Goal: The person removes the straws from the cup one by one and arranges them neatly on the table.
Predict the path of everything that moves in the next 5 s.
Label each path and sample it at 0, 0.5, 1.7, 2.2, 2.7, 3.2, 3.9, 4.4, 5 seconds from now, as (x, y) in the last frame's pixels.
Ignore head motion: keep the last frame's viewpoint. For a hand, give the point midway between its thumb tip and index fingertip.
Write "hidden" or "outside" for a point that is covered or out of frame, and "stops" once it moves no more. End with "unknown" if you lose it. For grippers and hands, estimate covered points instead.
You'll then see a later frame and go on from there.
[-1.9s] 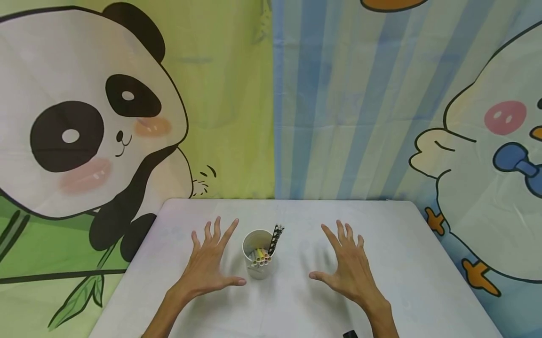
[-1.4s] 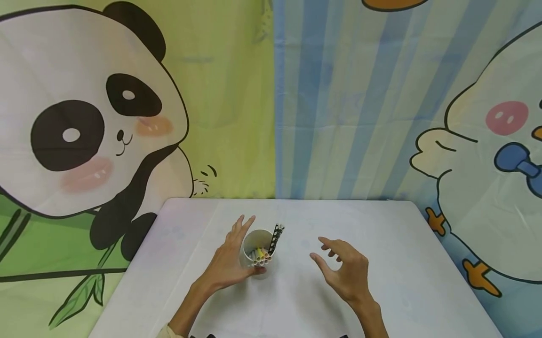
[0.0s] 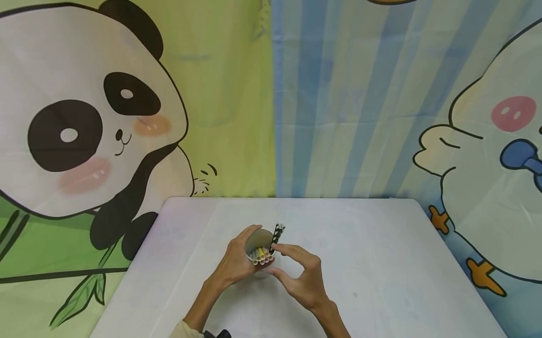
red and white striped straw: (266, 257) (266, 257) (266, 258) (266, 258) (267, 257) (269, 256) (273, 253) (279, 249) (290, 245)
right hand: (269, 259) (261, 258) (267, 258) (267, 258) (269, 258) (272, 255) (279, 249) (288, 242) (305, 236)

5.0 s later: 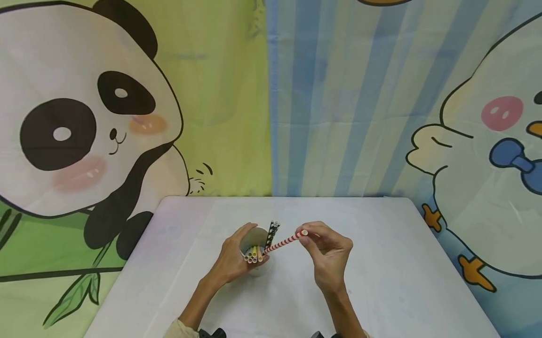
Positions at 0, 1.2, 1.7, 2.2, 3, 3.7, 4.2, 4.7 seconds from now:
red and white striped straw: (284, 242) (316, 233) (318, 224) (328, 236) (327, 231) stops
right hand: (298, 233) (322, 223) (314, 223) (300, 231) (294, 233) stops

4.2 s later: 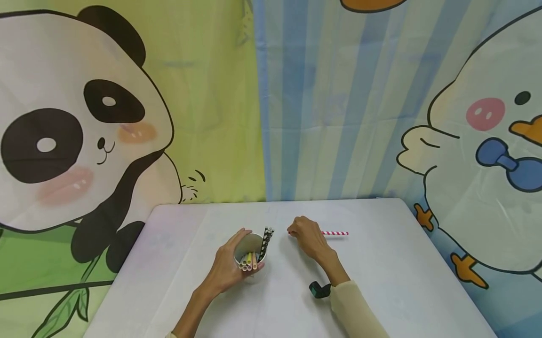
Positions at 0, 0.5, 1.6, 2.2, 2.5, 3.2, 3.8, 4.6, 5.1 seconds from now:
right hand: (287, 234) (288, 235) (290, 238) (287, 236) (286, 235) (287, 236) (288, 237) (297, 221) (296, 231)

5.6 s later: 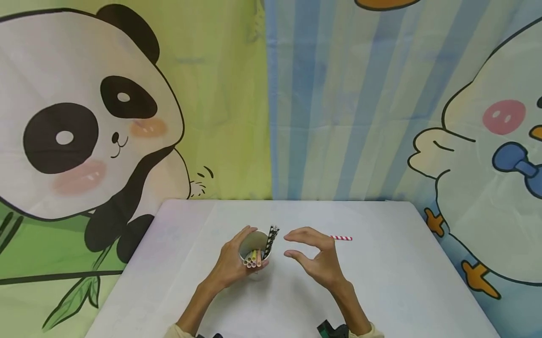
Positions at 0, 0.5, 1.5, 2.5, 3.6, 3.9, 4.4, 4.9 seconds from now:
orange and white striped straw: (259, 257) (259, 257) (258, 261) (260, 256) (276, 247) (283, 244) (300, 236) (324, 226)
right hand: (283, 247) (261, 260) (255, 264) (258, 261) (281, 243) (289, 239) (309, 230) (332, 220)

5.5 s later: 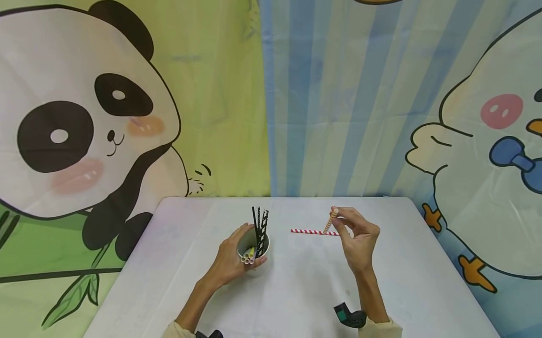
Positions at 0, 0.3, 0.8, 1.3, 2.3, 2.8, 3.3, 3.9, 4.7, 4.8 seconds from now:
orange and white striped straw: (330, 222) (327, 218) (329, 230) (328, 234) (322, 239) stops
right hand: (332, 215) (324, 218) (311, 225) (303, 233) (297, 240) stops

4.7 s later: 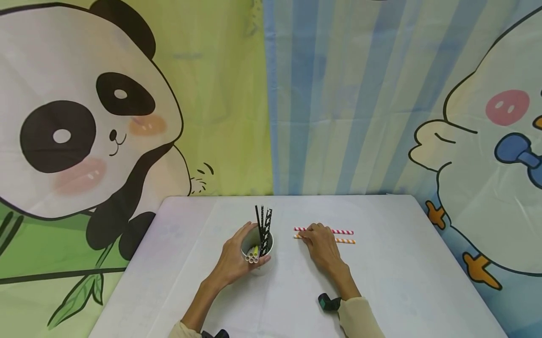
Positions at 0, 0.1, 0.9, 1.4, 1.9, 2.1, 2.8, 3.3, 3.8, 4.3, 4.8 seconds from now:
light purple straw: hidden hidden hidden hidden hidden hidden (257, 258) (256, 259) (258, 255) (266, 244) (270, 239)
right hand: (299, 238) (299, 238) (299, 238) (298, 234) (292, 230) (280, 237) (255, 261) (253, 261) (255, 257) (266, 240) (273, 230)

